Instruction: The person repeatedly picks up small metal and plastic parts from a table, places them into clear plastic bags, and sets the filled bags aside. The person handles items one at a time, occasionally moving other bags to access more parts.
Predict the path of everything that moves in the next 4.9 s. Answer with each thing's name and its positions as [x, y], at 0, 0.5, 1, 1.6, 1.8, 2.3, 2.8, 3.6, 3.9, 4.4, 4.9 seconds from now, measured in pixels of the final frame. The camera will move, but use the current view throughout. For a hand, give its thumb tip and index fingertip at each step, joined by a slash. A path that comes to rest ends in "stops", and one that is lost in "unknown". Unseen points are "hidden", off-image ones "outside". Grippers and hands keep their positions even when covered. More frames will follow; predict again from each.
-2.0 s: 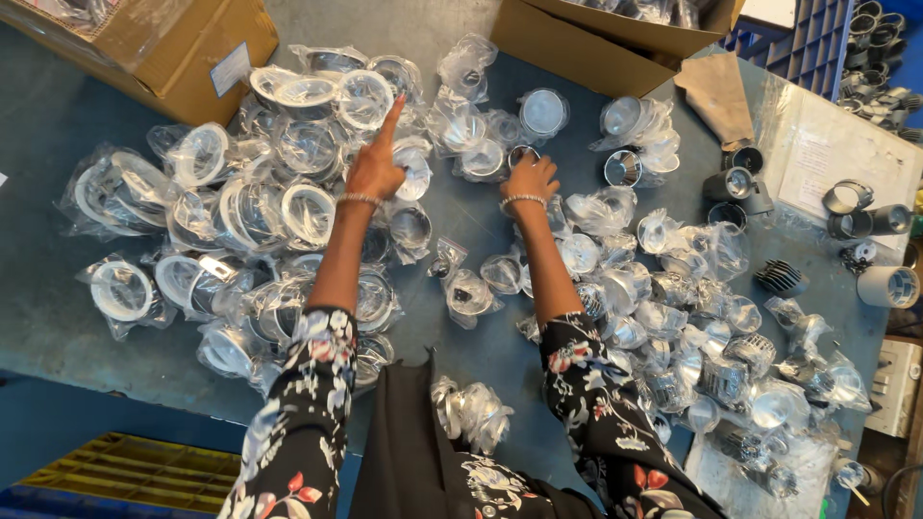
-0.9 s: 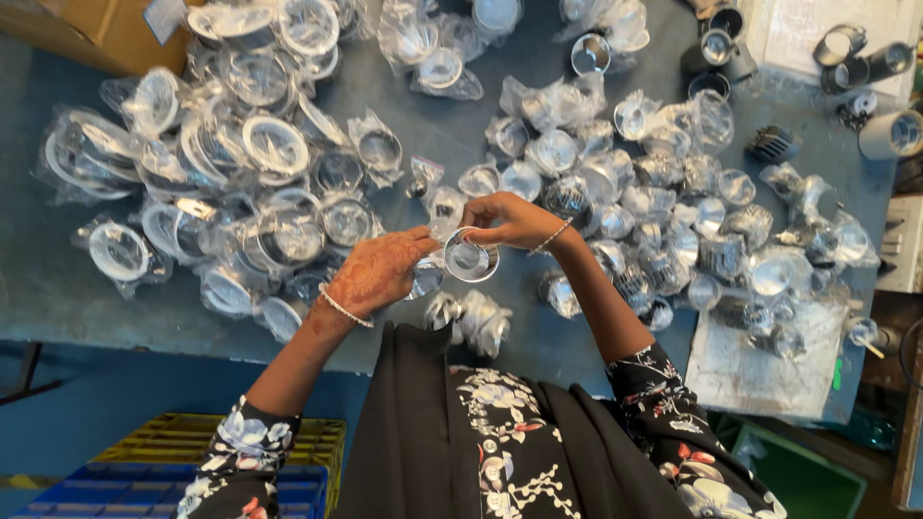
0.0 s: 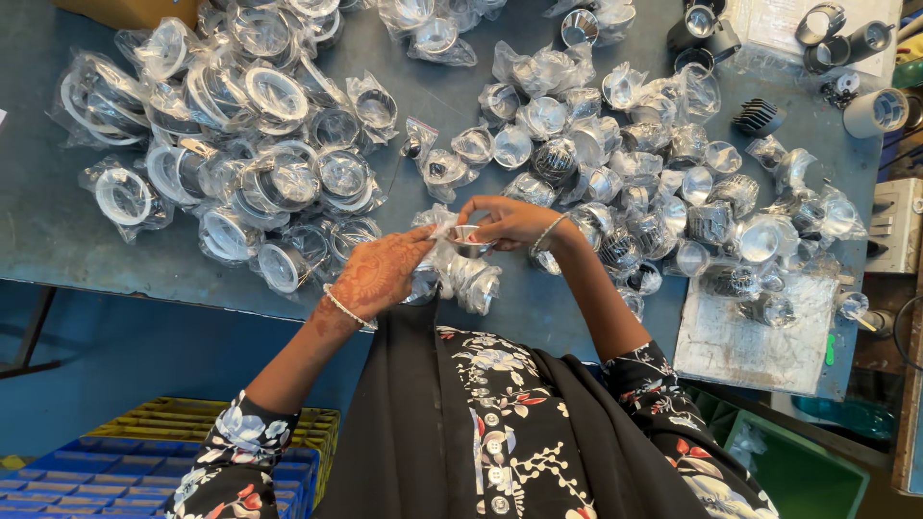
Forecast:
bagged stack of silver reflectors: [420, 281] [415, 287] [452, 264] [456, 264] [439, 260] [427, 270] [423, 271] [492, 295] [442, 272] [415, 259] [404, 237]
chrome reflector ring: [467, 238] [458, 249] [462, 211] [473, 201] [472, 196] [479, 213] [473, 223] [498, 174] [510, 198] [491, 255] [505, 248]
clear plastic bag: [437, 225] [443, 231] [449, 188] [457, 195] [455, 193] [451, 205] [456, 214] [496, 217] [466, 216] [451, 219] [456, 194]
left hand: [406, 269]/[433, 241] [406, 273]/[434, 244] [436, 264]/[442, 216] [451, 258]/[457, 215] [442, 256]/[450, 219] [429, 273]/[443, 236] [422, 272]/[440, 237] [484, 285]/[507, 258] [449, 272]/[458, 230] [419, 254]/[430, 222] [400, 239]/[419, 203]
right hand: [472, 237]/[463, 228] [464, 239]/[470, 242] [457, 208]/[470, 212] [470, 189]/[478, 189] [481, 188]/[486, 188] [476, 211]/[473, 190] [473, 212]/[481, 217] [499, 180]/[503, 172] [509, 188]/[508, 184] [493, 247]/[469, 219] [492, 237]/[472, 204]

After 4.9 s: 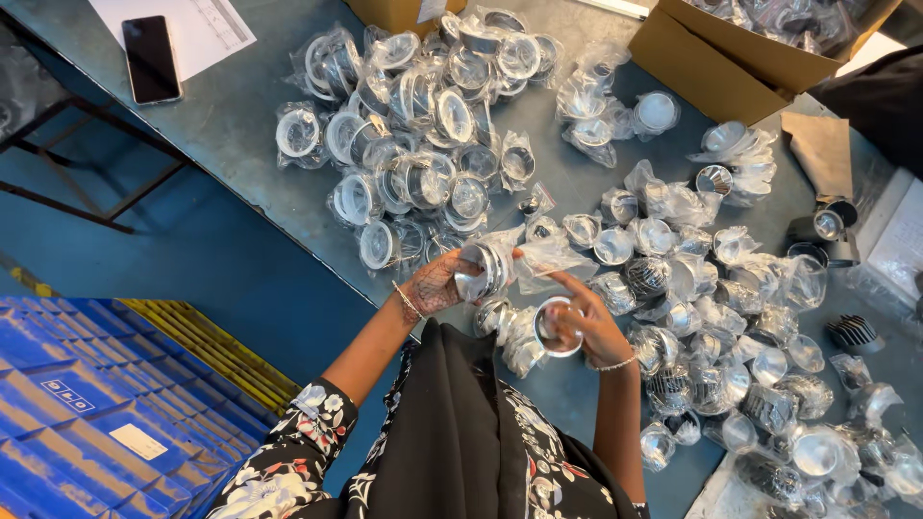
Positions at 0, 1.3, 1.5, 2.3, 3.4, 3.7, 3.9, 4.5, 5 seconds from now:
bagged stack of silver reflectors: [483, 270] [480, 331] [488, 329] [488, 318] [486, 313] [478, 294] [462, 295] [490, 325] [498, 299]
chrome reflector ring: [560, 326] [544, 311] [547, 319] [561, 325] [571, 331] [574, 328] [572, 326] [572, 337] [578, 328]
clear plastic bag: [545, 257] [525, 272] [530, 271] [539, 286] [533, 302] [542, 285] [545, 281] [533, 330] [555, 283]
left hand: [479, 269]/[508, 249] [470, 320]/[529, 312] [478, 318]/[531, 298] [476, 317]/[526, 299] [480, 316]/[527, 295] [475, 300]/[516, 272] [454, 300]/[501, 277] [482, 321]/[528, 313] [495, 301]/[534, 273]
right hand: [555, 310]/[549, 273] [540, 298]/[534, 283] [543, 300]/[532, 289] [557, 310]/[539, 301] [571, 316]/[554, 307] [577, 309]/[562, 299] [577, 310]/[560, 297] [571, 320]/[552, 309] [584, 313]/[570, 299]

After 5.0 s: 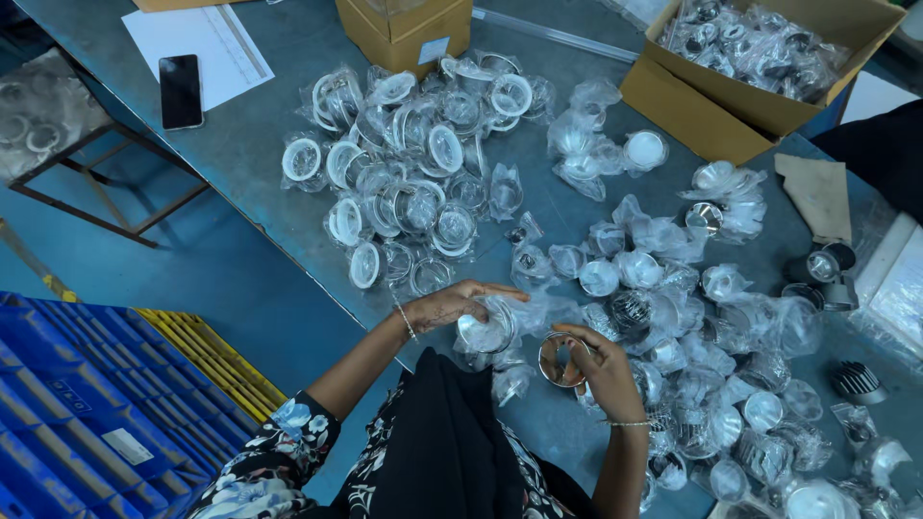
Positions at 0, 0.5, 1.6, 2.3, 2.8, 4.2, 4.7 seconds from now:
bagged stack of silver reflectors: [485, 326] [495, 342] [505, 357] [502, 352] [520, 336] [535, 345] [487, 340]
chrome reflector ring: [564, 359] [571, 325] [558, 303] [570, 308] [587, 322] [588, 325] [525, 341]
clear plastic bag: [542, 313] [542, 329] [555, 301] [566, 308] [571, 325] [580, 324] [524, 335]
left hand: [481, 327]/[522, 302] [490, 339]/[539, 308] [500, 354]/[551, 333] [498, 351]/[543, 336] [516, 333]/[559, 318] [535, 336]/[568, 317] [480, 335]/[515, 317]
right hand: [570, 344]/[557, 329] [579, 338]/[595, 306] [565, 324]/[578, 301] [580, 326]/[579, 323] [596, 311]/[587, 307] [579, 341]/[584, 336] [527, 363]/[526, 338]

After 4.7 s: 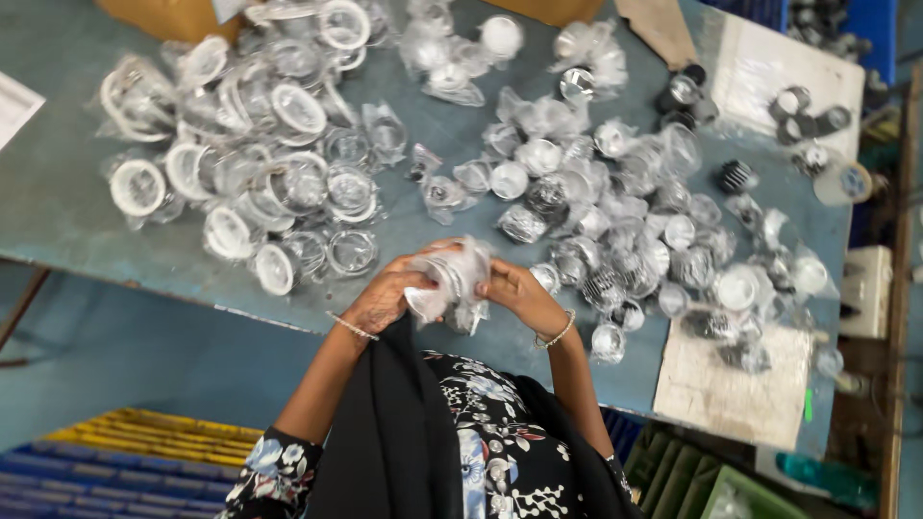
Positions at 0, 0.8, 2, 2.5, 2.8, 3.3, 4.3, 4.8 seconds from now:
bagged stack of silver reflectors: [437, 285] [411, 281] [436, 274] [426, 246] [422, 242] [377, 185] [354, 146] [375, 156]
chrome reflector ring: [472, 270] [439, 269] [447, 269] [432, 240] [426, 235] [377, 182] hidden hidden
clear plastic bag: [469, 265] [448, 258] [443, 249] [432, 224] [427, 220] [379, 165] hidden hidden
bagged silver reflector: [427, 50] [427, 50] [427, 50] [427, 50] [427, 50] [431, 54] [361, 125] [380, 137]
bagged silver reflector: [428, 13] [428, 13] [428, 13] [428, 13] [428, 13] [428, 13] outside [423, 127]
left hand: [429, 284]/[453, 252] [400, 283]/[411, 276] [421, 258]/[436, 244] [405, 230]/[419, 218] [432, 242]/[420, 222] [380, 172]/[377, 166] [340, 126]/[350, 125] [382, 146]/[366, 125]
right hand: [482, 289]/[471, 267] [468, 259]/[469, 252] [460, 261]/[463, 246] [440, 229]/[446, 218] [431, 230]/[435, 212] [415, 88]/[418, 56] [406, 29]/[420, 0] [424, 92]/[434, 81]

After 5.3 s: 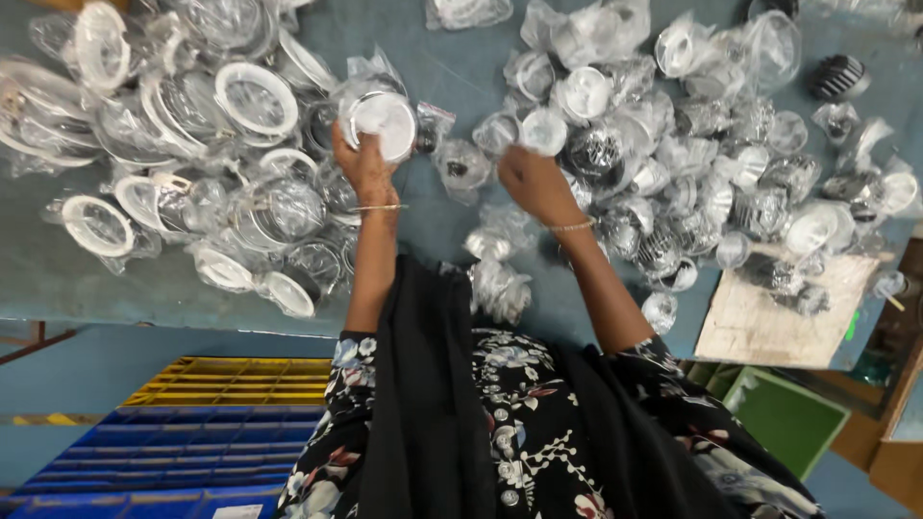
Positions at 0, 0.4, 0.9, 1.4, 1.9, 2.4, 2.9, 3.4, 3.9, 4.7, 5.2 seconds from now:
bagged stack of silver reflectors: [378, 124] [421, 169] [422, 147] [377, 132] [432, 124] [402, 121] [429, 150] [424, 152] [422, 140] [414, 105] [413, 131]
bagged silver reflector: [384, 124] [429, 173] hidden hidden hidden hidden hidden hidden hidden hidden hidden
bagged silver reflector: [502, 231] [487, 206] [428, 139] [381, 127] hidden hidden hidden hidden hidden hidden hidden
bagged silver reflector: [464, 7] [464, 7] [464, 7] outside [450, 117] [406, 116] [432, 148] [426, 154] hidden hidden hidden
bagged silver reflector: outside outside outside outside outside outside [478, 54] [487, 67] [457, 123] [428, 98] [426, 127]
bagged round silver reflectors: outside outside outside outside outside outside outside outside outside outside [469, 46]
left hand: [377, 111]/[345, 89] [422, 150]/[394, 119] [430, 156]/[422, 121] [380, 130]/[356, 100] [407, 123]/[411, 97] [404, 117]/[383, 93] [424, 144]/[413, 119] [424, 149]/[408, 125] [434, 139]/[399, 118] [414, 103]/[395, 75] [412, 139]/[398, 116]
right hand: [491, 164]/[499, 160] [495, 195]/[492, 179] [446, 150]/[429, 112] [456, 32]/outside [445, 164]/[438, 132] outside [461, 50]/[456, 23] [473, 57]/[478, 34] [456, 110]/[449, 103] outside [467, 67]/[466, 38]

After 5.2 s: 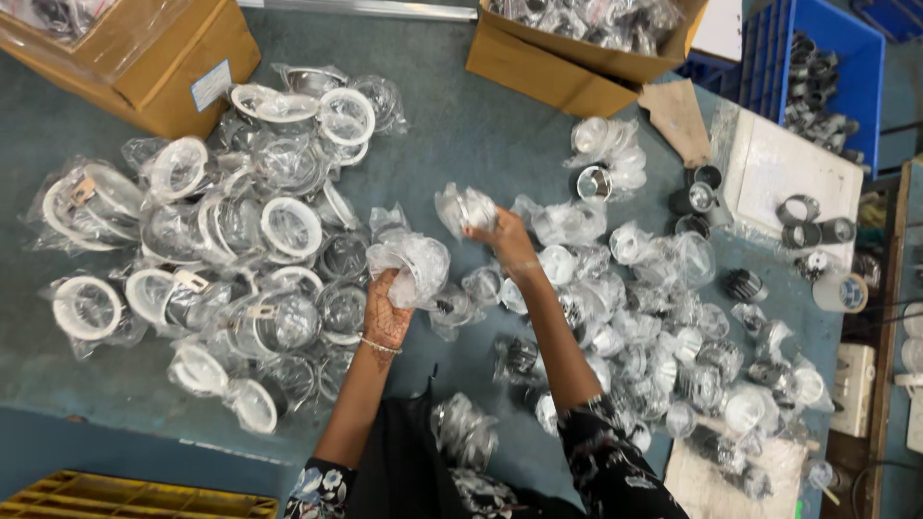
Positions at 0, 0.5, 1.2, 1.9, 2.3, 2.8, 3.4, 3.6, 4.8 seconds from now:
bagged stack of silver reflectors: [405, 267] [434, 304] [473, 337] [527, 362] [528, 363] [493, 364] [409, 345] [409, 346] [387, 338]
bagged round silver reflectors: [467, 212] [493, 326] [517, 350] [556, 379] [556, 381] [509, 382] [428, 362] [429, 362] hidden
small bagged white reflector: hidden [520, 290] [520, 290] [520, 290] [520, 290] [520, 290] [520, 290] [520, 290] [466, 307]
left hand: [403, 273]/[394, 252] [433, 301]/[422, 278] [471, 323]/[455, 296] [512, 337]/[501, 317] [516, 353]/[508, 320] [499, 357]/[486, 324] [448, 346]/[410, 298] [438, 341]/[400, 296] [466, 268]/[465, 254]
right hand: [462, 226]/[464, 205] [490, 353]/[493, 336] [524, 372]/[517, 354] [543, 416]/[554, 399] [537, 405]/[540, 383] [490, 400]/[505, 360] [424, 355]/[408, 304] [431, 366]/[418, 301] [516, 242]/[529, 237]

